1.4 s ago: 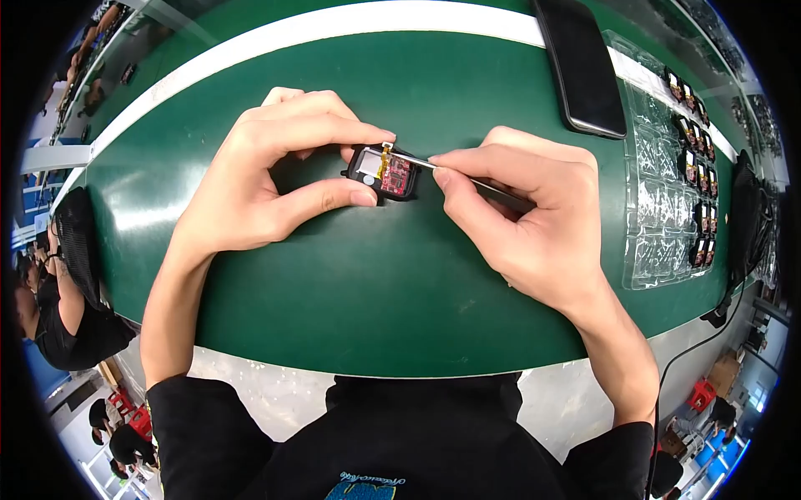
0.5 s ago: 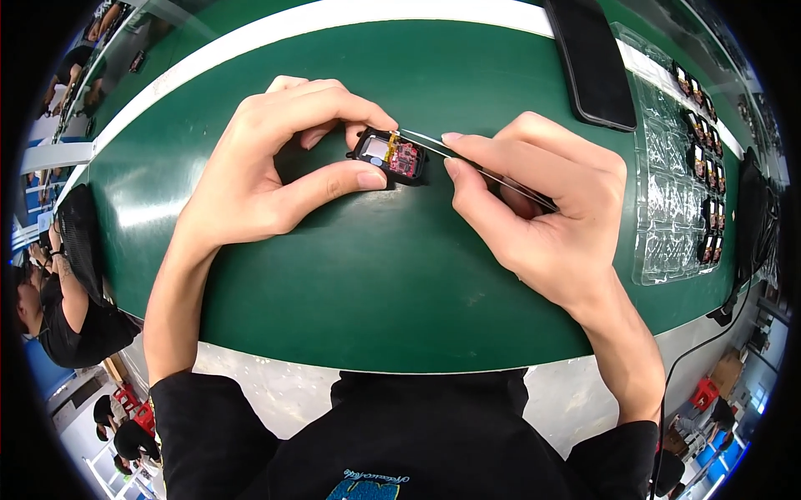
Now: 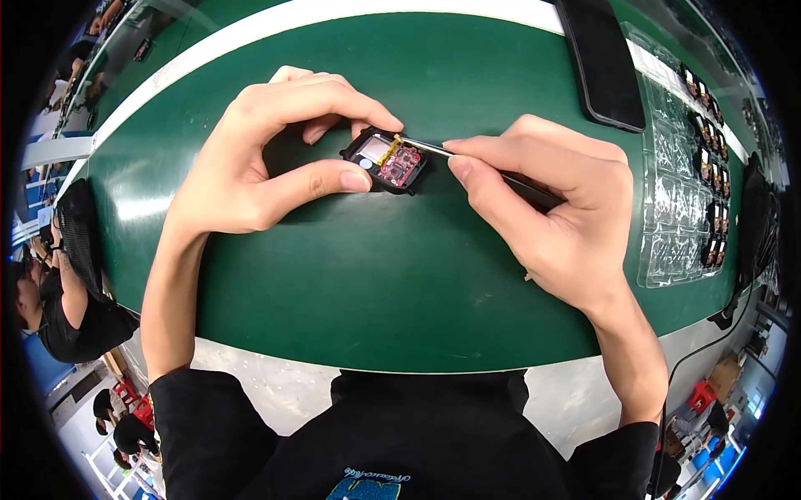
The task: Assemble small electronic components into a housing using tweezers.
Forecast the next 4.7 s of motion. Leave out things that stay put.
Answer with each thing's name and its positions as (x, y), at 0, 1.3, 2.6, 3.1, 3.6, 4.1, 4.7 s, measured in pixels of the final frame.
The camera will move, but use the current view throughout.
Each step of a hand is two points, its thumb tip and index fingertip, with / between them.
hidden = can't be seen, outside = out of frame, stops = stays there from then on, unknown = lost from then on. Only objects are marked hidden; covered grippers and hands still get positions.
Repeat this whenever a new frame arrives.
metal tweezers: (478, 167) (497, 151) (455, 137) (468, 151) (503, 142) (479, 164) (472, 189)
black watch housing with red circuit board: (388, 161) (384, 168) (704, 211) stops
black watch housing with red circuit board: hidden hidden hidden hidden (292, 25) (386, 151) (388, 182)
left hand: (353, 200)/(379, 128) (350, 206)/(382, 133) (689, 194)/(714, 177) outside (300, 47)/outside (376, 189)/(395, 104) (382, 232)/(394, 147)
right hand: (469, 167)/(457, 145) (491, 150)/(488, 139) (443, 137)/(447, 127) (463, 157)/(455, 146) (500, 141)/(492, 124) (474, 166)/(470, 148) (466, 188)/(462, 181)

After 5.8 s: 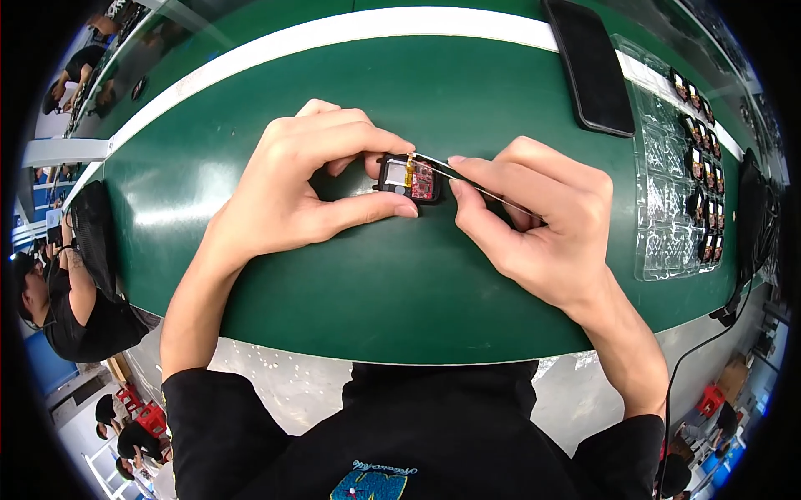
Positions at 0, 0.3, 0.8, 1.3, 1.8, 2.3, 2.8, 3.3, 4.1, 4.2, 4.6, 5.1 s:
metal tweezers: (476, 185) (476, 188) (477, 194) (478, 197) (500, 165) (469, 151) (471, 155) (474, 158) (497, 152) (502, 150) (503, 160) (493, 187)
black watch housing with red circuit board: (409, 179) (399, 186) (397, 193) (400, 195) (398, 190) (488, 48) (693, 252) stops
black watch housing with red circuit board: hidden hidden hidden hidden hidden hidden hidden outside (310, 66) (374, 118) (409, 141) (418, 179)
left hand: (392, 213)/(404, 148) (382, 227)/(401, 157) (383, 234)/(404, 165) (386, 227)/(401, 170) (376, 229)/(401, 160) (484, 108)/(498, 24) (680, 262)/(699, 241) outside (303, 93)/(319, 44) (352, 145)/(387, 76) (391, 179)/(409, 114) (405, 220)/(418, 151)
right hand: (472, 189)/(467, 168) (472, 188)/(464, 174) (474, 194)/(465, 184) (473, 198)/(461, 183) (489, 169)/(487, 160) (474, 166)/(467, 158) (452, 153)/(443, 132) (482, 166)/(475, 158) (497, 156)/(486, 141) (497, 153)/(485, 141) (499, 162)/(488, 148) (487, 185)/(480, 173)

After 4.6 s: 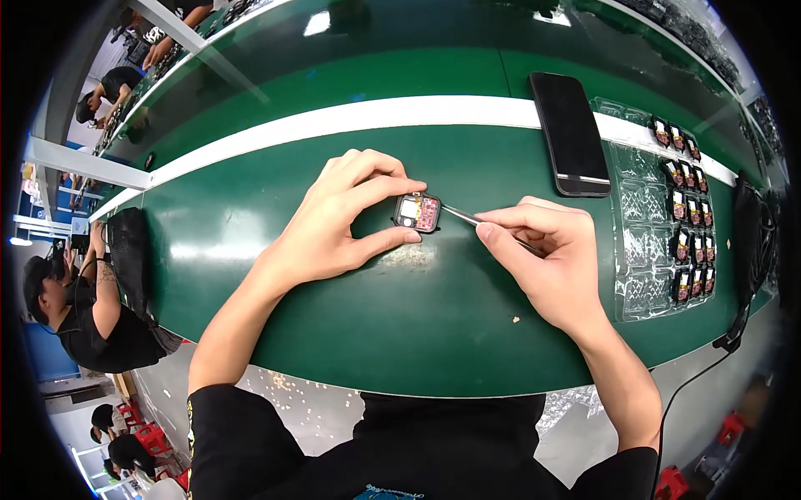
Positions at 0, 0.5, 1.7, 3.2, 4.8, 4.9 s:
metal tweezers: (491, 229) (483, 251) (469, 244) (478, 258) (449, 227) (451, 225)
black watch housing with red circuit board: (418, 212) (421, 244) (421, 242) (413, 253) (601, 138) (614, 140)
left hand: (403, 244)/(418, 191) (413, 278)/(424, 222) (405, 281)/(413, 220) (400, 287)/(408, 234) (570, 168)/(572, 118) (589, 164)/(593, 119)
right hand: (487, 230)/(479, 219) (478, 250)/(472, 240) (472, 247)/(460, 229) (472, 258)/(463, 246) (455, 233)/(454, 230) (457, 233)/(454, 229)

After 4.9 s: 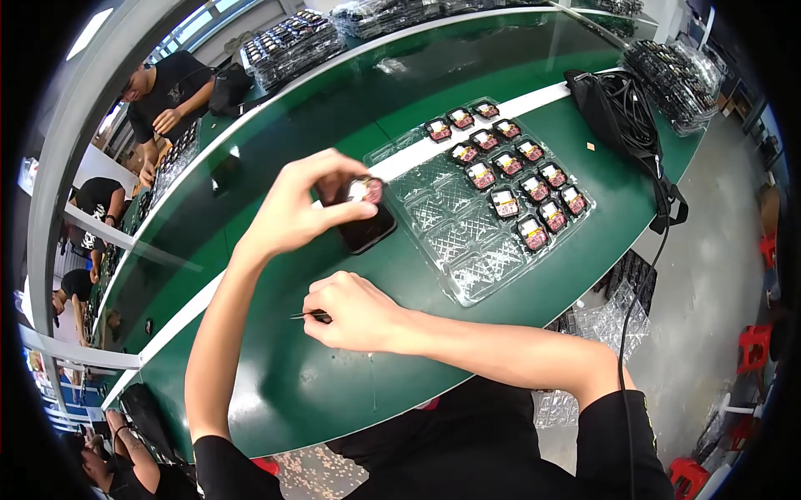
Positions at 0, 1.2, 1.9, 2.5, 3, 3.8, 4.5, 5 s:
metal tweezers: (312, 315) (334, 308) (330, 279) (320, 294) (319, 316) (315, 318) (316, 319) (319, 324)
black watch housing with red circuit board: (364, 192) (412, 144) stops
black watch housing with red circuit board: hidden hidden (272, 317) (280, 320) (288, 334) (284, 331) (282, 337) (282, 340)
left hand: (361, 221)/(354, 185) (165, 306)/(158, 312) (292, 342)/(263, 280) (293, 338)/(278, 306) (301, 355)/(290, 319) (300, 352)/(283, 319) (296, 365)/(285, 324) (297, 361)/(287, 329)
right hand: (316, 318)/(319, 316) (328, 310)/(326, 305) (329, 282)/(327, 279) (322, 296)/(318, 292) (318, 317)/(313, 316) (318, 319)/(302, 312) (317, 321)/(305, 317) (317, 325)/(309, 322)

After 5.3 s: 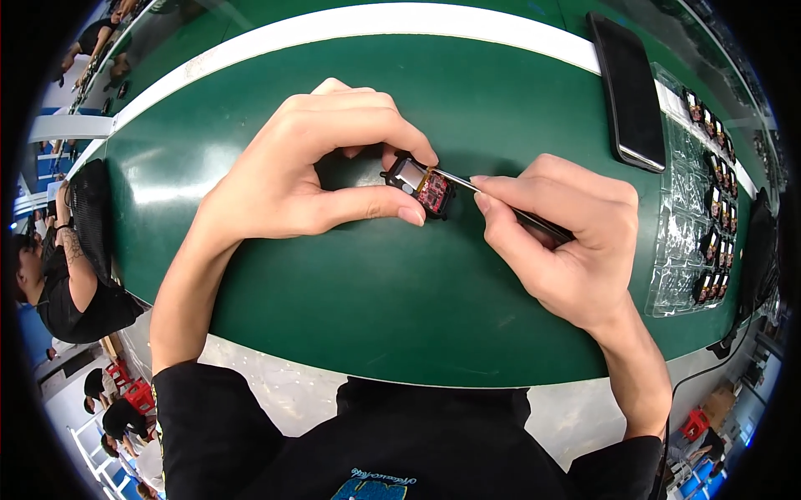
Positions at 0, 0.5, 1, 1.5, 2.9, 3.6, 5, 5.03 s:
metal tweezers: (503, 204) (542, 154) (500, 171) (477, 171) (518, 177) (548, 134) (507, 188) (499, 188)
black watch housing with red circuit board: (421, 186) (444, 174) (352, 67) (690, 141) (696, 147) stops
black watch housing with red circuit board: hidden hidden hidden hidden (147, 76) (418, 91) (408, 182) (402, 180)
left hand: (401, 227)/(417, 165) (445, 212)/(440, 159) (375, 73)/(377, 44) (685, 163)/(693, 129) (158, 66)/(144, 70) (440, 133)/(441, 106) (419, 219)/(428, 152) (406, 220)/(417, 152)
right hand: (492, 203)/(486, 188) (552, 160)/(545, 152) (502, 171)/(498, 157) (483, 178)/(474, 164) (507, 175)/(511, 166) (559, 148)/(552, 141) (515, 188)/(514, 174) (505, 190)/(503, 176)

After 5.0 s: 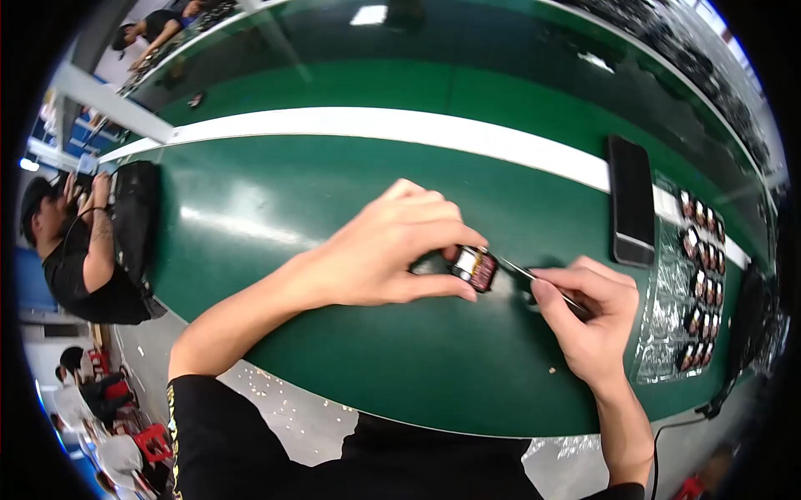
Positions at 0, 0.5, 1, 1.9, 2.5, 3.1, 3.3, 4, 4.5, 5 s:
metal tweezers: (543, 285) (543, 291) (546, 287) (541, 289) (539, 296) (564, 285) (569, 274) (537, 259) (525, 266) (539, 272)
black watch housing with red circuit board: (474, 267) (486, 271) (488, 267) (482, 269) (483, 278) (500, 278) (495, 276) (654, 229) (690, 290) (697, 300)
left hand: (470, 299)/(490, 248) (465, 307)/(492, 244) (466, 307)/(485, 238) (453, 313)/(478, 242) (460, 311)/(481, 254) (489, 307)/(506, 265) (484, 304)/(499, 260) (617, 251)/(640, 198) (670, 291)/(694, 278) (396, 66)/(405, 39)
right hand: (547, 287)/(548, 276) (538, 289)/(537, 281) (543, 284)/(541, 268) (536, 290)/(532, 276) (534, 294)/(529, 279) (561, 286)/(563, 275) (565, 274)/(563, 268) (539, 266)/(535, 254) (523, 270)/(520, 263) (537, 277)/(532, 266)

